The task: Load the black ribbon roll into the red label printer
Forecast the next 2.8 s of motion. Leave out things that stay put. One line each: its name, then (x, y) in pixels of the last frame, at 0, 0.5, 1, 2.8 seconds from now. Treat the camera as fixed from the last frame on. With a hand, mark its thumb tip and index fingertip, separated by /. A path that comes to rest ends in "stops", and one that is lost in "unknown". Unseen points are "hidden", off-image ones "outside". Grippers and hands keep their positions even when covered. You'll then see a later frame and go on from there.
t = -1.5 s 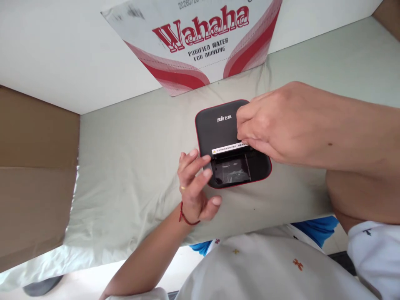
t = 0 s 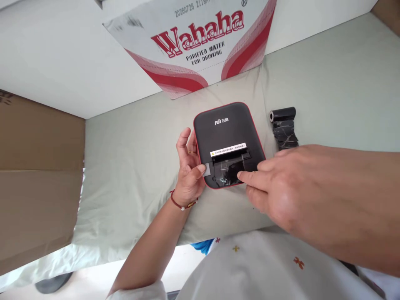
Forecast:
black ribbon roll with white core: (229, 170) (227, 140) hidden hidden
black ribbon roll with crinkled tail: (283, 116) (283, 116) (283, 116) (229, 140)
left hand: (207, 169)/(188, 131) (205, 169)/(194, 135) (204, 168)/(196, 135) (203, 167)/(197, 137)

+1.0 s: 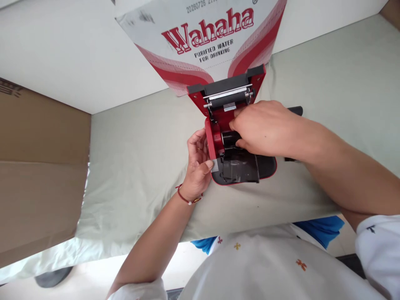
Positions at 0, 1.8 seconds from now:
black ribbon roll with crinkled tail: (294, 112) (238, 136)

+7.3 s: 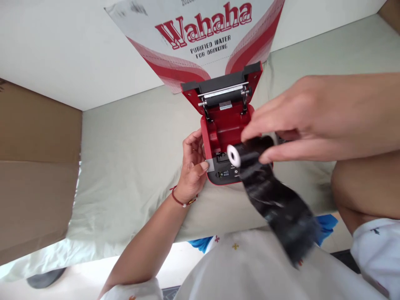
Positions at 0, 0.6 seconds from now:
black ribbon roll with white core: (250, 152) (231, 138)
right hand: (259, 155)/(252, 152) (243, 130)/(240, 133)

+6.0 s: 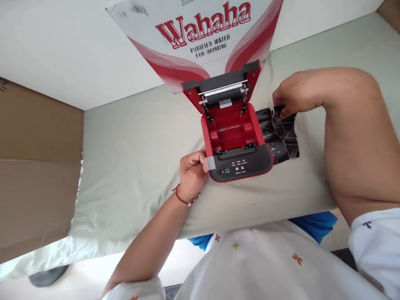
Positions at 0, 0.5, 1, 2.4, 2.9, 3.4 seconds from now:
black ribbon roll with crinkled tail: (284, 114) (279, 129) (267, 165) (229, 132) stops
left hand: (216, 162)/(205, 172) (216, 162)/(205, 171) (217, 161)/(205, 172) (211, 183)/(217, 160) (222, 187)/(233, 169) (222, 187)/(231, 171)

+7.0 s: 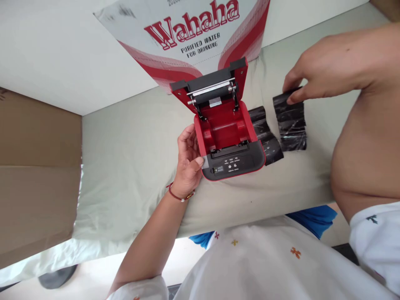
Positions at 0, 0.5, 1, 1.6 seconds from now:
black ribbon roll with white core: (257, 117) hidden hidden (222, 132)

